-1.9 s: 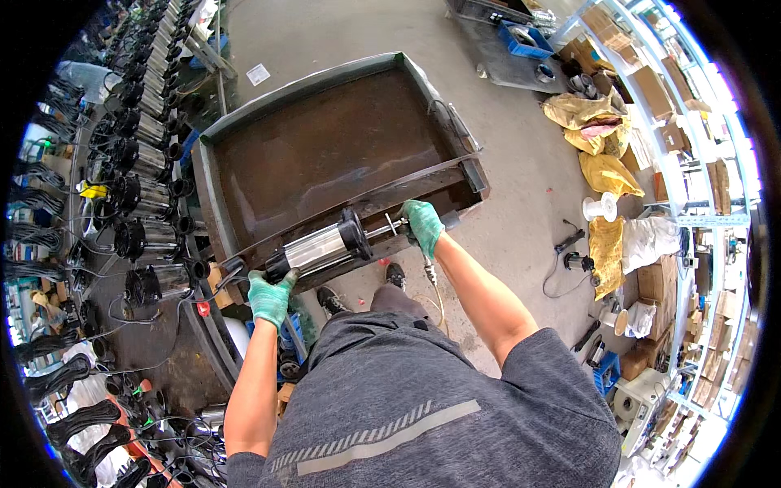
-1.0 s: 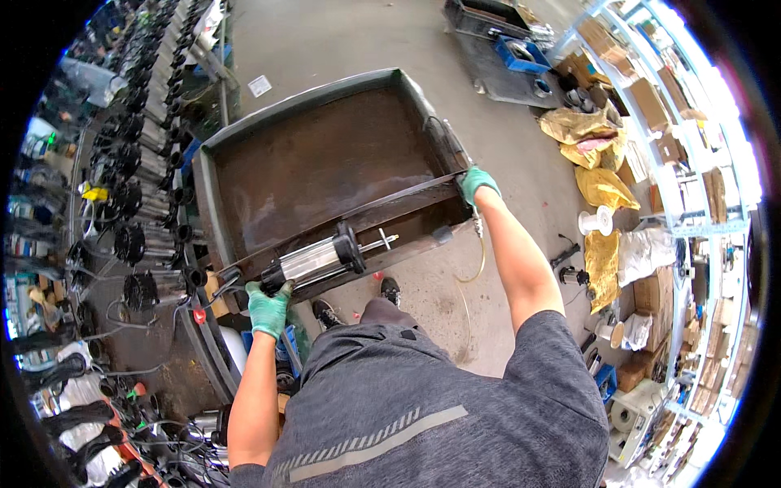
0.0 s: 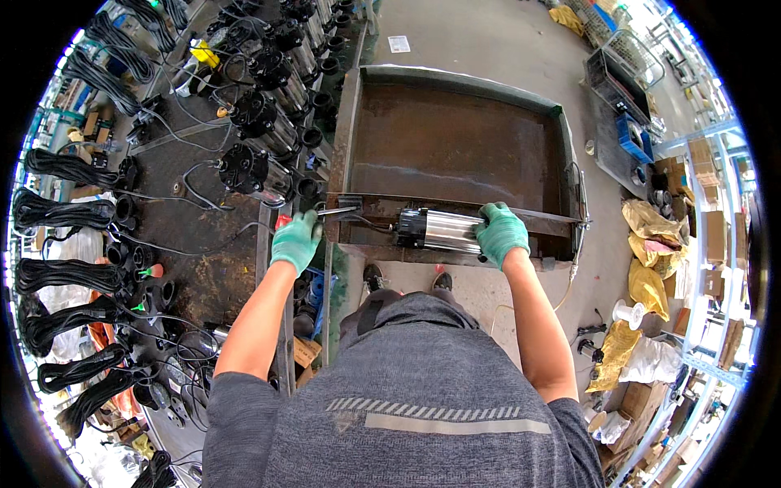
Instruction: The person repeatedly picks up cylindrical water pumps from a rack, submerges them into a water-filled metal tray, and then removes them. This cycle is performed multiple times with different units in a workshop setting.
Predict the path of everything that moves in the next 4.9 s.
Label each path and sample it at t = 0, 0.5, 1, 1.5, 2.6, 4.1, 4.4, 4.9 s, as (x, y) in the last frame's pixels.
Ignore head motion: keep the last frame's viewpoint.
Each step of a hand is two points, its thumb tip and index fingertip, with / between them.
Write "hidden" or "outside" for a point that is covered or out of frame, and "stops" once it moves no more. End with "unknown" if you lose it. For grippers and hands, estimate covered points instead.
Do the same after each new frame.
metal valve stem tube: (336, 211) (338, 212) (334, 213) (370, 230) stops
left hand: (316, 233)/(311, 221) (324, 222)/(317, 205) (324, 212)/(321, 213) (353, 222)/(355, 228) (367, 234)/(364, 225) (353, 234)/(358, 220) (350, 214)/(362, 220) (353, 238)/(349, 232)

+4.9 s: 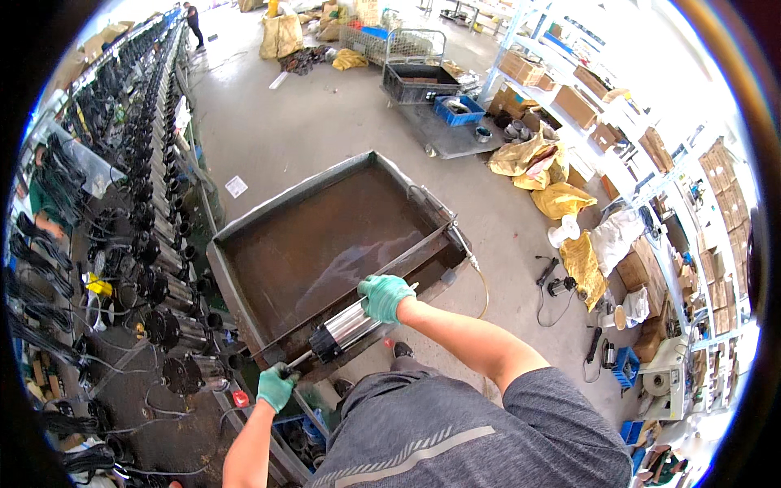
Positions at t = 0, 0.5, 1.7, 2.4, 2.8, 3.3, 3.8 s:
metal air inflator with yellow hose: (461, 240) (461, 240) (461, 240) (461, 240) (461, 240) (461, 240) (423, 269)
left hand: (296, 375)/(290, 372) (290, 367)/(287, 363) (293, 371)/(282, 365) (293, 370)/(288, 364) (284, 373)/(283, 365) (286, 383)/(264, 369) (324, 365)/(307, 349)
right hand: (366, 298)/(366, 295) (362, 298)/(364, 294) (363, 299)/(365, 295) (361, 301)/(364, 297) (362, 300)/(363, 294) (424, 254)/(428, 245) (419, 277)/(416, 277)

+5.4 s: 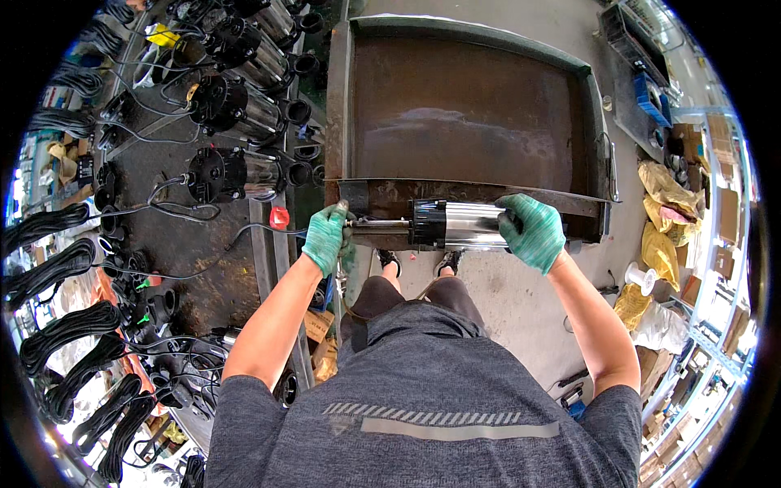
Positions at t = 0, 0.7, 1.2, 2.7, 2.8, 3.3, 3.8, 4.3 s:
steel cylindrical water pump with cable: (470, 226) (479, 230) (510, 234) (542, 171) (534, 153) (491, 138) (469, 132) (474, 138)
metal air inflator with yellow hose: (340, 244) (361, 244) (606, 263) (604, 219) stops
metal valve stem tube: (381, 224) (381, 224) (381, 224) (445, 143) (448, 130) (425, 131) (407, 131) (410, 133)
left hand: (344, 202)/(351, 218) (321, 189)/(334, 195) (537, 241)/(539, 233) (325, 228)/(310, 228) (356, 194)/(339, 195) (388, 149)/(377, 161) (384, 151)/(372, 164) (377, 149)/(362, 162)
right hand: (505, 218)/(502, 205) (502, 238)/(504, 215) (593, 274)/(595, 269) (590, 176)/(590, 169) (578, 158)/(580, 149) (525, 134)/(526, 125) (509, 132)/(509, 121) (579, 162)/(581, 171)

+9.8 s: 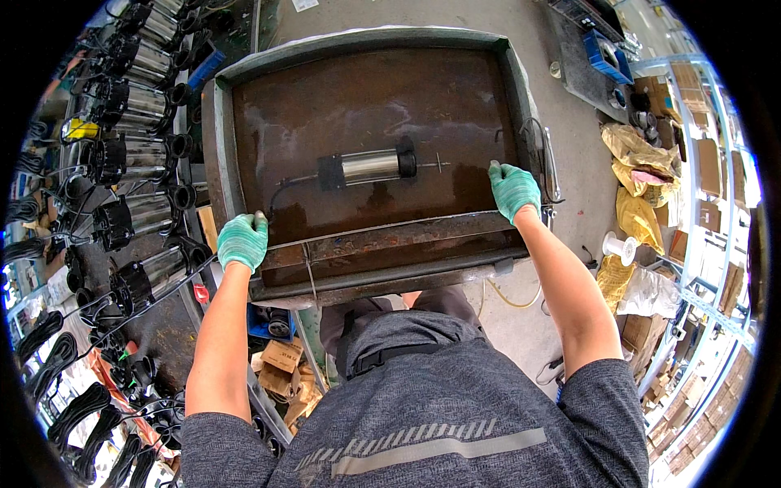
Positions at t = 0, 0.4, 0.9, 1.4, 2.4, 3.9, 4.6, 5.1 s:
steel cylindrical water pump with cable: (369, 166) (369, 166) (369, 166) (369, 166) (369, 166) (371, 188) (372, 186) (360, 179)
left hand: (259, 212)/(254, 225) (260, 212)/(254, 225) (260, 211)/(254, 225) (260, 212)/(254, 225) (293, 194)/(289, 184) (352, 177)/(347, 182) (354, 175)/(347, 179) (319, 182)/(300, 195)

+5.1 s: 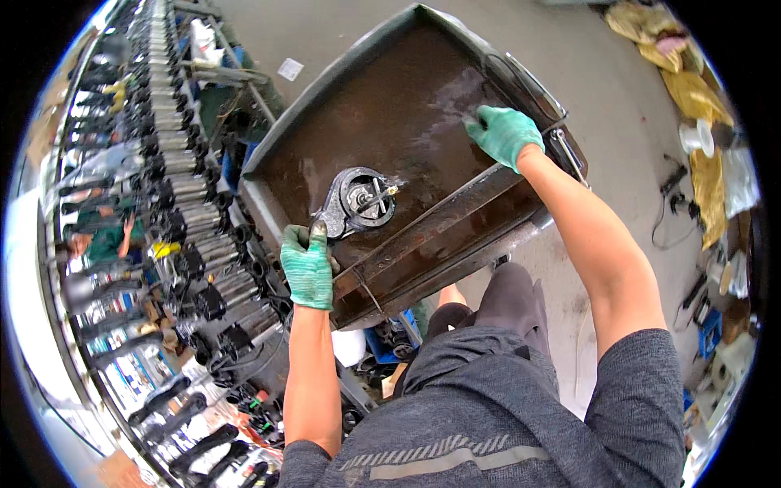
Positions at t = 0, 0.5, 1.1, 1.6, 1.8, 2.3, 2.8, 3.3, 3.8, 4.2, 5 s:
steel cylindrical water pump with cable: (359, 204) (327, 285) (392, 289) (394, 288) (399, 278) stops
metal valve stem tube: hidden (280, 306) (346, 316) (366, 287) (374, 277) stops
left hand: (322, 223)/(313, 238) (355, 280)/(339, 297) (445, 276)/(430, 277) (340, 320)/(336, 306) (343, 305)/(346, 295) (357, 318)/(348, 300) (344, 310)/(344, 299) (347, 297)/(354, 294) (353, 320)/(348, 303) (342, 299)/(351, 293) (338, 311)/(347, 311)
right hand: (468, 120)/(481, 122) (412, 259)/(399, 238) (475, 241)/(459, 233) (411, 261)/(402, 244) (415, 259)/(413, 247) stops

